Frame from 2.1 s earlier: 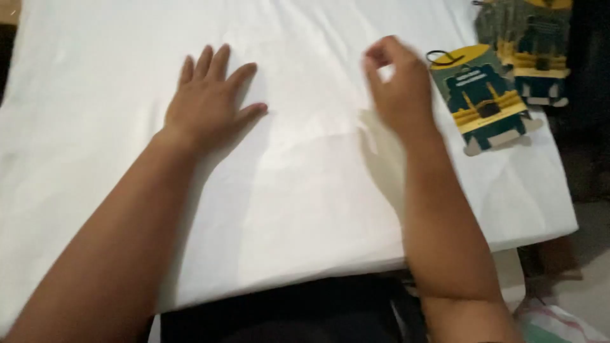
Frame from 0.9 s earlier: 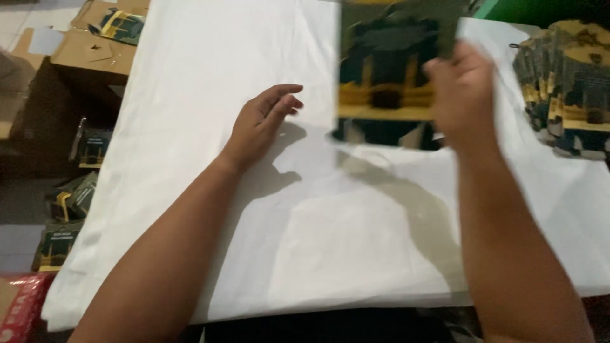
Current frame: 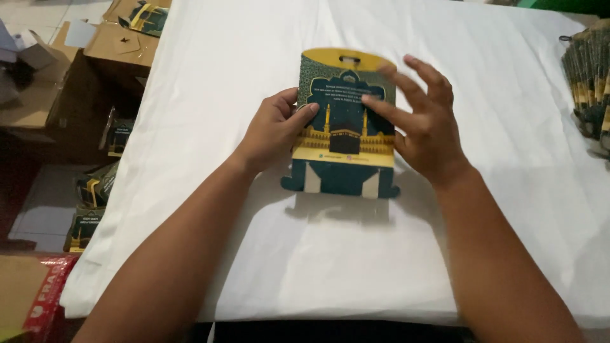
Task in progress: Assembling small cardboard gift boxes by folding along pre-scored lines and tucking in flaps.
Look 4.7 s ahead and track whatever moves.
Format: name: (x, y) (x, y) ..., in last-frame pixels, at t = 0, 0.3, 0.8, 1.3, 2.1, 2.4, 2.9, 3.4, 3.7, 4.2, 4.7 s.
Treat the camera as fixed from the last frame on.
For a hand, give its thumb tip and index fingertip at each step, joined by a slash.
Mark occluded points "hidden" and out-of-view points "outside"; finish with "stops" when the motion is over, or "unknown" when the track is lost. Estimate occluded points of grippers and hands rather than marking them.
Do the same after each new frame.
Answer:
green and gold cardboard gift box with cord handle: (345, 122) (367, 79) (358, 92) (354, 108) (363, 108) (367, 114) (360, 123) (365, 127) (364, 132) (368, 118) (364, 120)
left hand: (326, 103)/(332, 107) (276, 105)/(299, 65) (324, 108)/(329, 87) (351, 157)/(327, 63) (362, 153)/(342, 83) (350, 156)/(281, 57) (331, 124)/(343, 104) (324, 121)/(336, 114) (321, 103)/(336, 89) (370, 174)/(366, 111) (353, 165)/(357, 129)
right hand: (375, 111)/(362, 99) (387, 109)/(393, 82) (377, 109)/(378, 91) (361, 142)/(384, 82) (389, 127)/(419, 73) (395, 119)/(398, 76) (390, 125)/(370, 118) (388, 130)/(411, 117) (411, 155)/(472, 118) (372, 163)/(406, 146) (361, 159)/(369, 138)

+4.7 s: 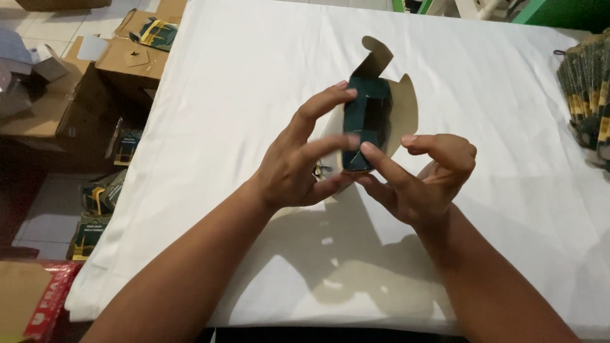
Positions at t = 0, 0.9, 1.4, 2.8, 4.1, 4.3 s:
left hand: (354, 175)/(357, 141) (354, 183)/(361, 164) (323, 124)/(322, 70) (366, 181)/(365, 155) (357, 174)/(347, 150) (361, 172)/(350, 147)
right hand: (362, 169)/(369, 149) (376, 170)/(385, 162) (371, 164)/(400, 141) (388, 172)/(406, 158) (366, 165)/(371, 169) (363, 166)/(364, 168)

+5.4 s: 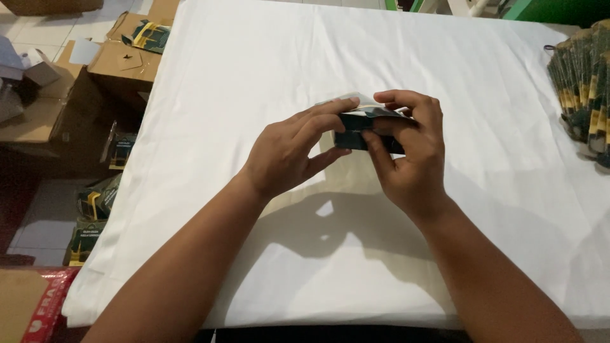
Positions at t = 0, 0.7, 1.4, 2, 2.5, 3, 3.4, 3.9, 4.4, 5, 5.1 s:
green and gold cardboard gift box with cord handle: (360, 124) (364, 127) (359, 127) (353, 126) (353, 120) (347, 125) (342, 123) (350, 108) (355, 108) (357, 114) (357, 117)
left hand: (350, 145)/(339, 132) (350, 146)/(339, 134) (332, 132)/(344, 107) (346, 143)/(355, 105) (355, 147)/(357, 130) (343, 142)/(344, 130) (341, 133)/(338, 137) (341, 131)/(342, 98) (318, 118)/(321, 100) (337, 154)/(322, 92) (356, 176)/(352, 119)
right hand: (369, 129)/(372, 127) (371, 136)/(373, 144) (387, 139)/(375, 108) (372, 126)/(393, 114) (367, 129)/(369, 131) (358, 142)/(359, 129) (353, 145)/(357, 136) (367, 126)/(379, 112) (376, 128)/(396, 108) (344, 152)/(378, 120) (342, 165)/(379, 122)

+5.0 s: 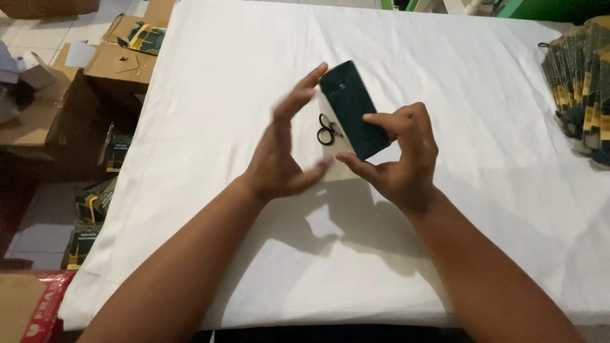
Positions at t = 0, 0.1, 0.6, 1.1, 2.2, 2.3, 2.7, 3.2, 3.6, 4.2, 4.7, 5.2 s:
green and gold cardboard gift box with cord handle: (351, 113) (352, 117) (349, 131) (354, 142) (354, 134) (354, 133) (355, 135) (348, 128) (344, 117) (344, 112) (343, 114) (353, 60)
left hand: (332, 153)/(314, 92) (352, 175)/(346, 119) (341, 174)/(339, 135) (341, 187)/(351, 152) (340, 168)/(340, 141) (342, 168)/(340, 141) (344, 169)/(342, 144) (356, 166)/(336, 131) (332, 129)/(307, 72) (323, 131)/(316, 105) (323, 133)/(313, 113) (310, 113)/(288, 77)
right hand: (339, 152)/(372, 119) (338, 165)/(373, 121) (358, 158)/(371, 89) (392, 118)/(390, 117) (373, 129)/(386, 112) (375, 129)/(384, 112) (373, 131)/(368, 127) (342, 164)/(376, 101) (366, 140)/(384, 98) (370, 137)/(385, 120) (374, 134)/(388, 120) (327, 159)/(330, 153)

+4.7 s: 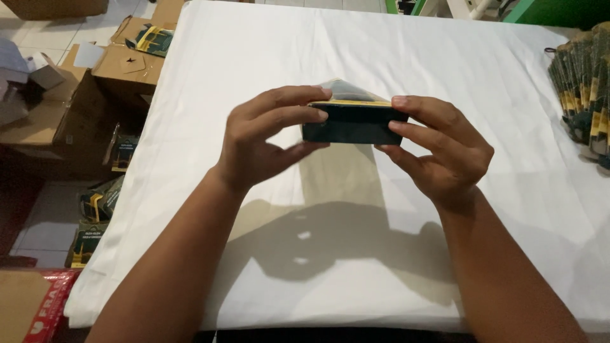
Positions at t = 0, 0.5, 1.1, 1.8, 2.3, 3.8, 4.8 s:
green and gold cardboard gift box with cord handle: (351, 118) (361, 66) (344, 128) (346, 141) (345, 140) (344, 143) (349, 145)
left hand: (331, 137)/(322, 117) (318, 117)/(296, 82) (351, 161)/(318, 88) (348, 175)/(340, 116) (343, 174)/(336, 110) (335, 146)/(335, 122) (338, 149)/(324, 135)
right hand: (381, 139)/(395, 125) (334, 163)/(336, 157) (350, 156)/(353, 126) (367, 161)/(364, 157) (445, 71)/(465, 68) (369, 149)/(367, 116) (374, 152)/(397, 132)

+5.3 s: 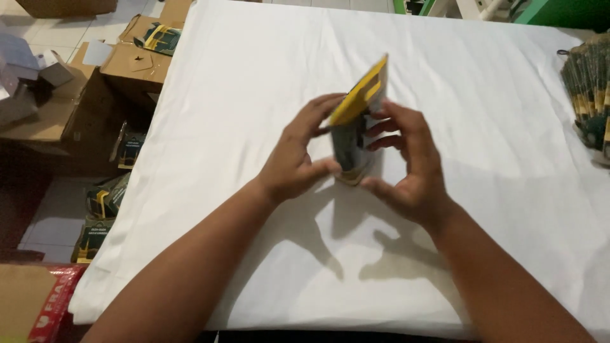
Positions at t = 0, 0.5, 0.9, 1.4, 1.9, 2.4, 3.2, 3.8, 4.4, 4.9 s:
green and gold cardboard gift box with cord handle: (356, 129) (351, 144) (352, 148) (362, 129) (365, 138) (364, 141) (357, 151) (360, 149) (368, 147) (374, 114)
left hand: (337, 167)/(349, 100) (338, 147)/(337, 118) (346, 162)/(343, 121) (341, 146)/(343, 122) (355, 145)/(348, 135) (336, 134)/(342, 144) (363, 170)/(355, 139) (351, 174)/(350, 122) (333, 161)/(346, 134) (352, 150)/(346, 111)
right hand: (365, 185)/(386, 105) (382, 154)/(383, 128) (380, 164)/(368, 122) (413, 137)/(386, 102) (394, 145)/(385, 133) (410, 134)/(373, 136) (408, 130)/(407, 101) (388, 146)/(386, 154) (436, 151)/(448, 163) (412, 120)/(376, 129)

